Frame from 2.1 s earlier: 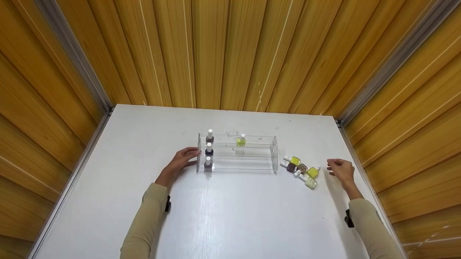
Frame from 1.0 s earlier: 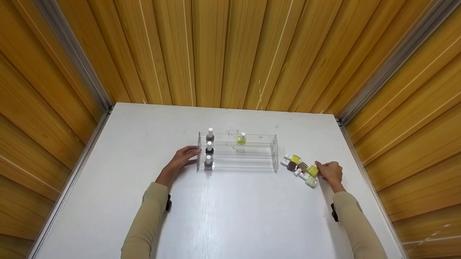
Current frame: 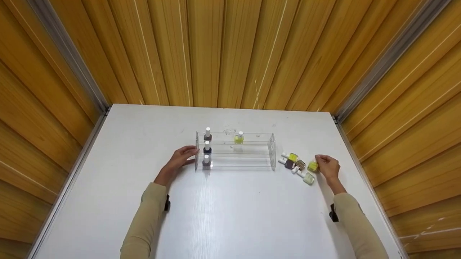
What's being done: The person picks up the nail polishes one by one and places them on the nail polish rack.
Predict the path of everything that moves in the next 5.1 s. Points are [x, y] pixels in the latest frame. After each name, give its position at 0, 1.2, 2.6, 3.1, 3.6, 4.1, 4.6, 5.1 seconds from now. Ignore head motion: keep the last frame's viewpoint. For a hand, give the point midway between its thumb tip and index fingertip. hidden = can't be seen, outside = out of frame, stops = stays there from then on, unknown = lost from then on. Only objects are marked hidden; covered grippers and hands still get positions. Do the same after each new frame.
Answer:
yellow nail polish bottle: [313, 165] [293, 150] [249, 147] [242, 147] [238, 150] stops
right hand: [322, 159] [299, 146] [255, 142] [247, 144] [243, 148] [247, 146] [279, 134] [298, 143]

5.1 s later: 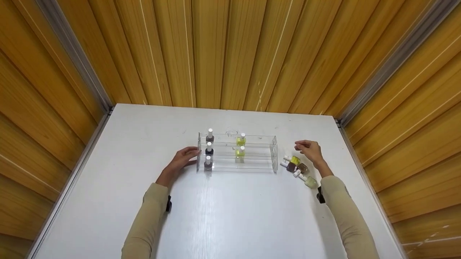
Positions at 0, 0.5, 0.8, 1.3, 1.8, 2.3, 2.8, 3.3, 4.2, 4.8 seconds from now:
yellow nail polish bottle: [295, 160] [295, 160] [290, 159] [293, 157] [297, 157] [295, 150] [286, 146] [270, 148] [254, 154] [244, 162]
right hand: [300, 146] [295, 155] [292, 158] [297, 156] [303, 152] [301, 147] [291, 143] [274, 145] [258, 152] [248, 162]

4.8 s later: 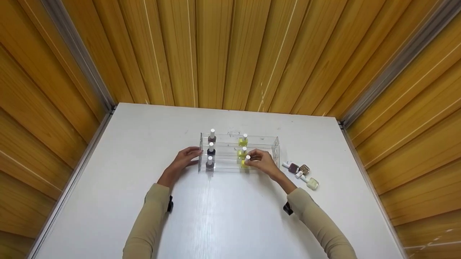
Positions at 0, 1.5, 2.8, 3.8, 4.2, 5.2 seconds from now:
dark plum nail polish bottle: [292, 168] [292, 168] [291, 169] [291, 152] [287, 142] [269, 140]
right hand: [250, 162] [281, 151] [290, 166] [296, 150] [292, 139] [275, 137]

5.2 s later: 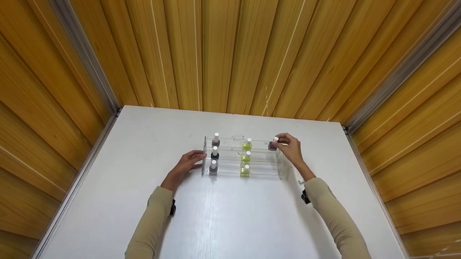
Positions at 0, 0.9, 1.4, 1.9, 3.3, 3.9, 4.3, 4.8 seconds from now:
brown nail polish bottle: [309, 177] [309, 177] [309, 177] [309, 177] [305, 175] [307, 171] [304, 164] [296, 158]
right hand: [279, 142] [282, 142] [303, 150] [308, 166] [308, 173] [314, 165] [310, 161] [303, 155]

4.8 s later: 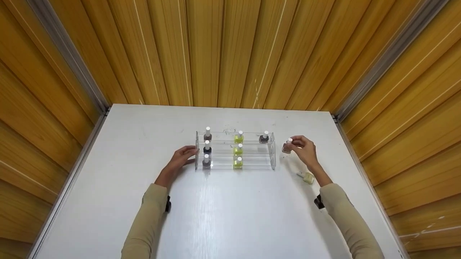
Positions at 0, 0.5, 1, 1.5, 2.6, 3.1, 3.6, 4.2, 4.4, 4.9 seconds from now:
brown nail polish bottle: [287, 147] [276, 145] [270, 147] [265, 149] stops
pale cream nail polish bottle: [308, 178] [308, 178] [308, 178] [308, 178] [308, 178] [308, 178] [308, 178] [306, 177] [304, 174] [298, 168]
right hand: [293, 144] [282, 143] [276, 144] [271, 147] [287, 146] [304, 160] [307, 169] [304, 174] [304, 171] [304, 162]

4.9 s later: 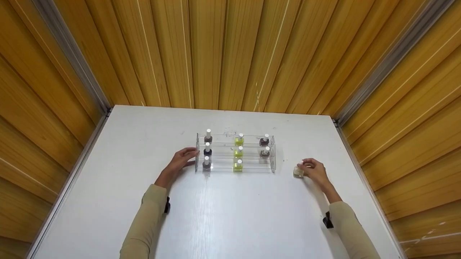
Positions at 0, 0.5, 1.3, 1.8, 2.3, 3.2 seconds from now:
pale cream nail polish bottle: [298, 171] [291, 164] [276, 161] [270, 163] [266, 166] [266, 166]
right hand: [304, 166] [297, 160] [281, 157] [274, 161] stops

